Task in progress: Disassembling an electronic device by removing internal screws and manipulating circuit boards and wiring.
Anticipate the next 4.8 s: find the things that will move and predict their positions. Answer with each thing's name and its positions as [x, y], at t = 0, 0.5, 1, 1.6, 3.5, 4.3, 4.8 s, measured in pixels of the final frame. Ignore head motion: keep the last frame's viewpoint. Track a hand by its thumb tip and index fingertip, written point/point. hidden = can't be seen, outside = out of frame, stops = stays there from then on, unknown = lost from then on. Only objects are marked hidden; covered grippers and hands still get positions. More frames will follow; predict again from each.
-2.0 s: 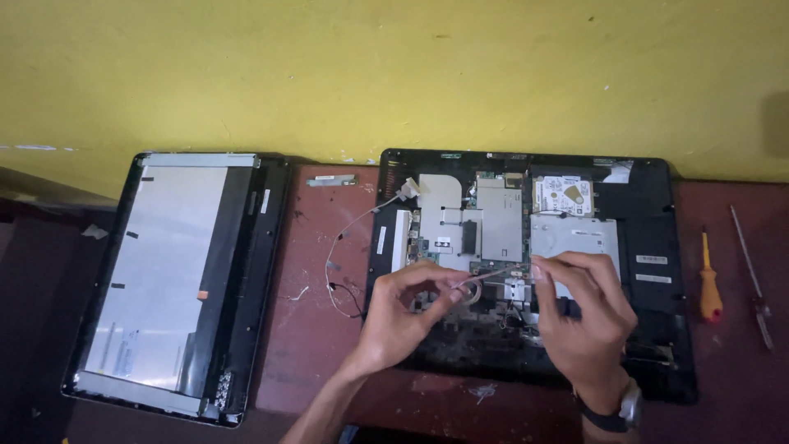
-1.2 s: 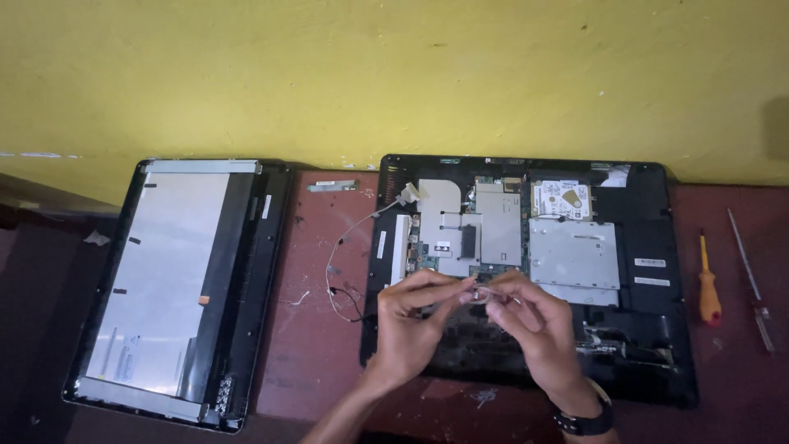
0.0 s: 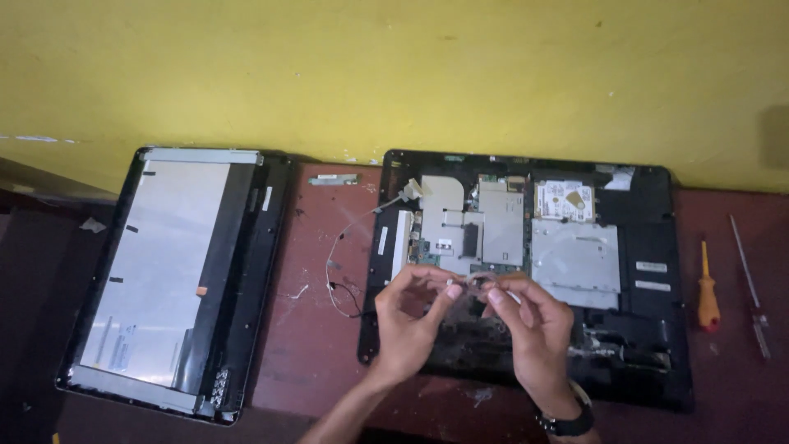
small coiled grey cable: [473, 285] [458, 287] [287, 245] [322, 243] stops
left hand: [457, 287]/[451, 278] [457, 300]/[440, 278] [292, 246]/[295, 237] [274, 245]/[262, 226] [422, 351]/[413, 326] [420, 341]/[419, 330] [415, 337]/[417, 331]
right hand: [493, 291]/[484, 293] [471, 299]/[468, 292] [503, 314]/[500, 298] [632, 316]/[638, 308] [689, 289]/[688, 275] [680, 277]/[683, 272] [679, 276]/[680, 271]

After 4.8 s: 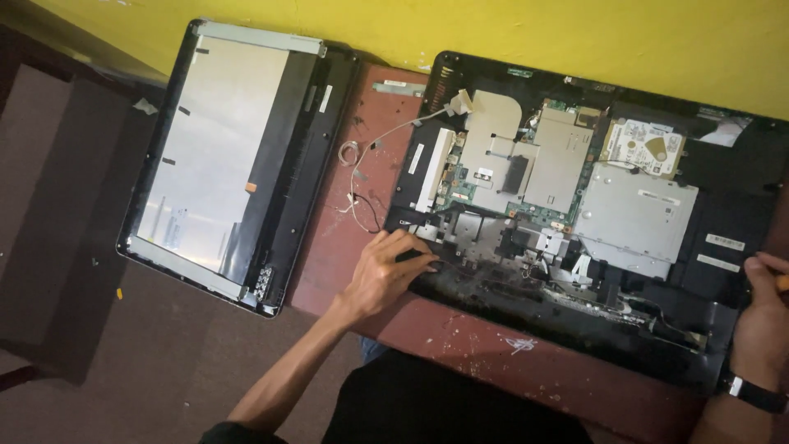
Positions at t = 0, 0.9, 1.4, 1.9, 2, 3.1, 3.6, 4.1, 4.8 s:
yellow and red screwdriver: [782, 282] outside outside outside outside outside outside outside outside
left hand: [432, 262]/[435, 256] [458, 283]/[454, 275] [621, 346]/[630, 324] [650, 342]/[643, 327] [651, 340]/[642, 326] [604, 369]/[619, 349] [560, 362]/[568, 355] [580, 315]/[566, 318] [573, 171]/[591, 147]
right hand: [755, 258]/[759, 252] [750, 256]/[765, 250] [755, 262]/[765, 257] [756, 259]/[763, 258] [757, 260]/[763, 257] [752, 264]/[763, 261] [756, 270]/[781, 257] outside outside

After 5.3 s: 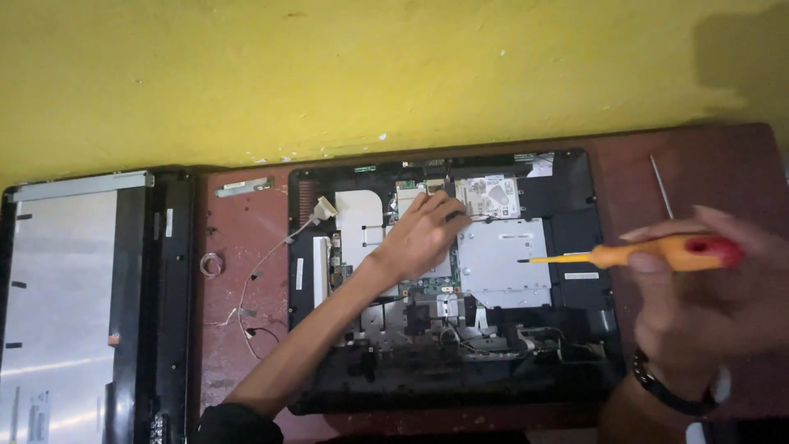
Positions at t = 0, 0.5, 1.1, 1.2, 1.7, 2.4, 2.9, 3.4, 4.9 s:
yellow and red screwdriver: [641, 254] [495, 231] [479, 235] [474, 236] [470, 239] [462, 250] [468, 250] [466, 248] [459, 256]
left hand: [446, 234]/[471, 223] [455, 251]/[465, 244] [458, 248]/[463, 243] [456, 246]/[463, 241] [449, 243]/[455, 241] [444, 243]/[455, 241] [447, 248]/[453, 246] stops
right hand: [643, 238]/[715, 211] [480, 233]/[491, 200] [465, 242]/[472, 206] [460, 246]/[465, 205] [472, 238]/[479, 227] [463, 257]/[475, 250] [471, 253]/[481, 241] [464, 254]/[475, 245] [455, 256]/[461, 254]

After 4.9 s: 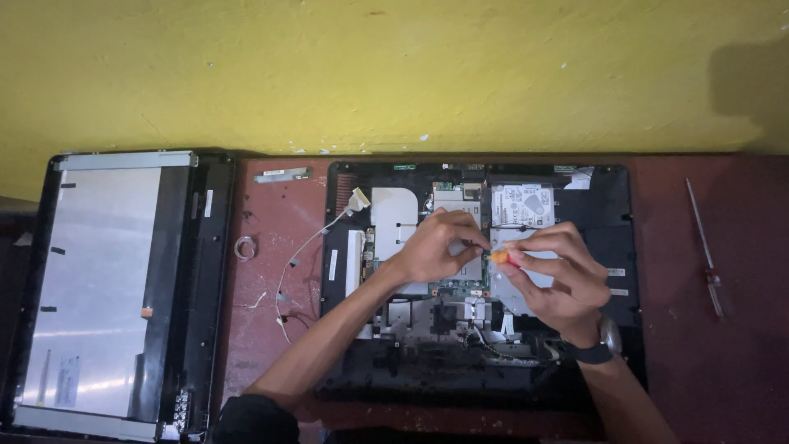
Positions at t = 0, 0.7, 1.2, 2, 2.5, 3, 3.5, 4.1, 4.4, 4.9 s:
right hand: [497, 258]/[505, 255] [508, 254]/[516, 252] [512, 254]/[519, 252] [512, 254]/[518, 248] [509, 254]/[515, 248] [512, 253]/[519, 245] [508, 258]/[514, 249] stops

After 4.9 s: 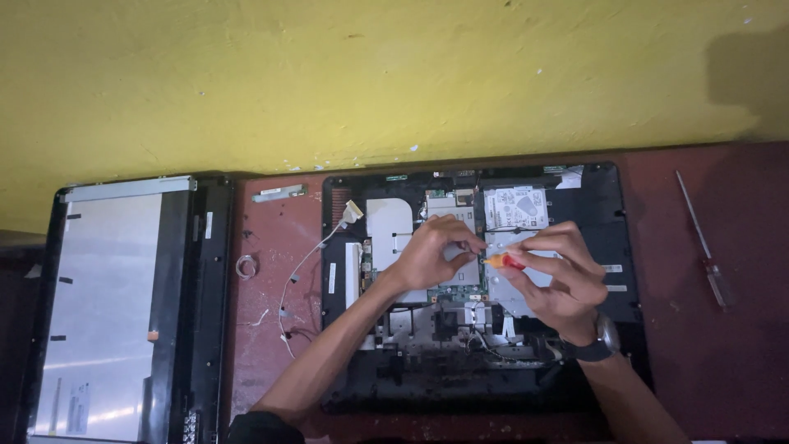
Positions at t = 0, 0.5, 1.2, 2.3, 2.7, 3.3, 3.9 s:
left hand: [475, 258]/[484, 253] [475, 259]/[483, 254] [475, 258]/[481, 255] [478, 263]/[489, 248] [477, 258]/[487, 238] [460, 232]/[463, 204] [478, 255]/[486, 250]
right hand: [500, 263]/[508, 255] [501, 264]/[508, 256] [502, 263]/[514, 253] [514, 261]/[520, 258] [515, 268]/[522, 264] [510, 263]/[523, 259] [514, 256]/[518, 253]

